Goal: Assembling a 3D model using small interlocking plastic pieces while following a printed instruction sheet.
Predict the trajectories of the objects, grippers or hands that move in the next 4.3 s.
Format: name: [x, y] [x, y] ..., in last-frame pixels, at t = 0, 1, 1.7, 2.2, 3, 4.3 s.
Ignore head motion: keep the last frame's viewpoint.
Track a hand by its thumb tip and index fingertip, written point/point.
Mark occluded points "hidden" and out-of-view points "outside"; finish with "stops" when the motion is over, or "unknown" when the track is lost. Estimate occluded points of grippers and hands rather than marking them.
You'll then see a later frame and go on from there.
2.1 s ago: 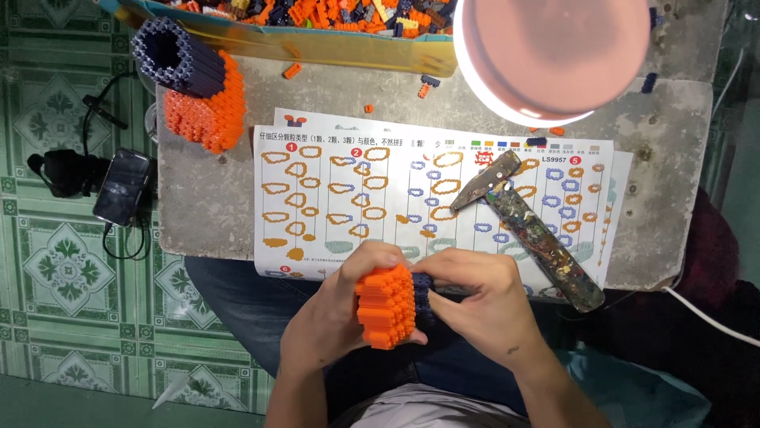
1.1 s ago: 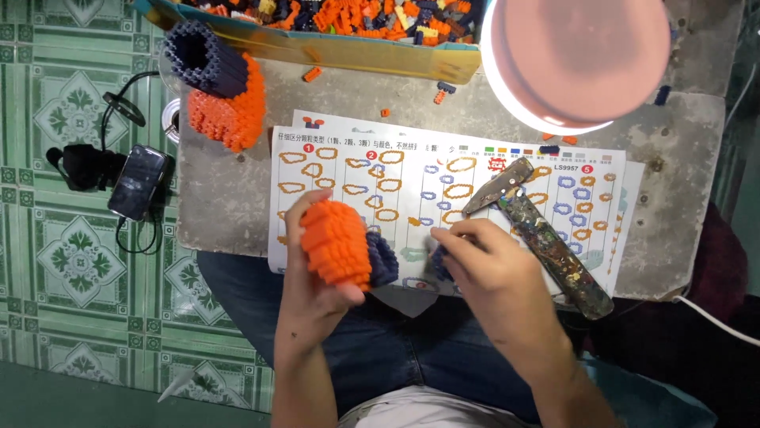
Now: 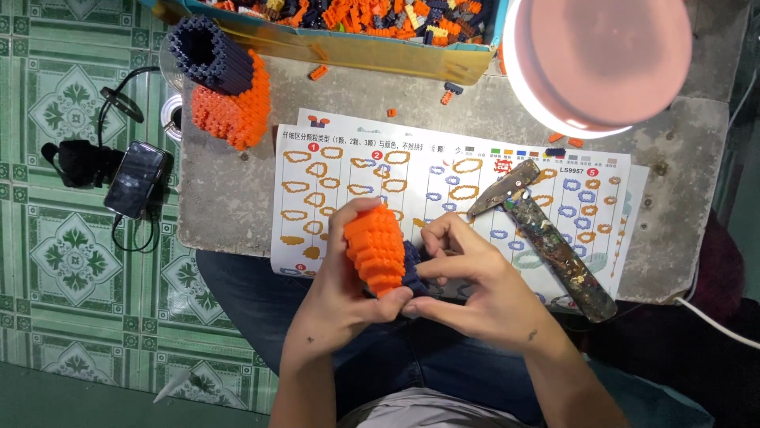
orange dish-shaped brick section: [373, 248] [379, 243] [341, 237] [319, 218] [299, 221] [299, 221]
orange and navy brick assembly: [407, 264] [416, 257] [459, 222] [457, 245] [438, 279] [406, 302]
small navy brick ring: hidden hidden [446, 274] [446, 274] [446, 274] [456, 360]
left hand: [402, 299]/[374, 204] [402, 293]/[384, 196] [363, 267]/[339, 190] [315, 207]/[303, 181] [412, 289]/[424, 252] [410, 344]/[368, 253]
right hand: [410, 310]/[415, 289] [417, 301]/[423, 290] [510, 269]/[472, 250] [515, 256]/[459, 242] [484, 291]/[454, 278] [436, 351]/[453, 308]

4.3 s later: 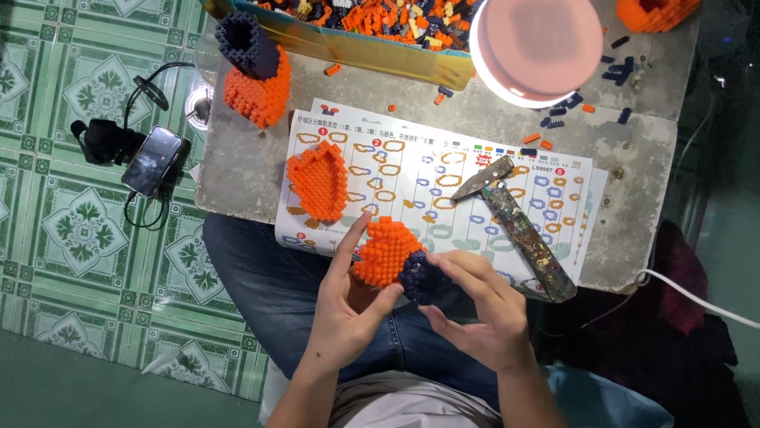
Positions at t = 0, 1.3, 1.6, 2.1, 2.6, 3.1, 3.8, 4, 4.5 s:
orange and navy brick assembly: [398, 259] [431, 263] [437, 267] [437, 272] [421, 299] [432, 335] [436, 353] [433, 345] [430, 340]
small navy brick ring: [435, 283] [496, 296] [502, 301] [479, 292] hidden hidden hidden hidden hidden
left hand: [398, 295]/[369, 215] [426, 302]/[405, 220] [436, 305]/[404, 216] [439, 316]/[409, 236] [442, 327]/[422, 278] [456, 361]/[446, 323] [459, 375]/[447, 338] [451, 368]/[452, 335] [449, 360]/[445, 326]
right hand: [420, 308]/[437, 263] [462, 325]/[489, 272] [465, 323]/[495, 264] [438, 311]/[480, 269] [440, 331]/[468, 296] [464, 356]/[469, 307] [462, 391]/[469, 329] [455, 366]/[462, 321] [452, 361]/[459, 319]

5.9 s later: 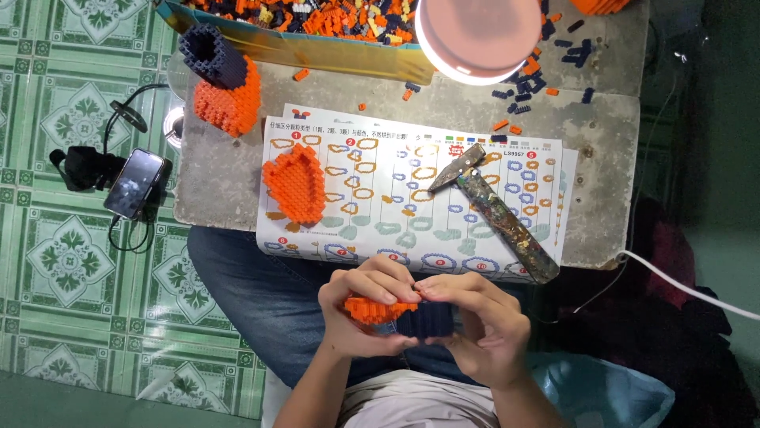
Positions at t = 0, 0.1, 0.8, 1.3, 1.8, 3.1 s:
orange and navy brick assembly: [399, 314] [400, 314] [420, 314] [415, 316] [416, 319] [440, 318]
left hand: [414, 340]/[390, 303] [413, 340]/[389, 304] [426, 353]/[425, 315] [401, 348]/[405, 318] [417, 356]/[422, 316] [418, 347]/[420, 331]
right hand: [419, 337]/[428, 299] [421, 333]/[426, 300] [430, 344]/[430, 308] [404, 361]/[425, 317] [413, 356]/[424, 310] [412, 361]/[430, 322]

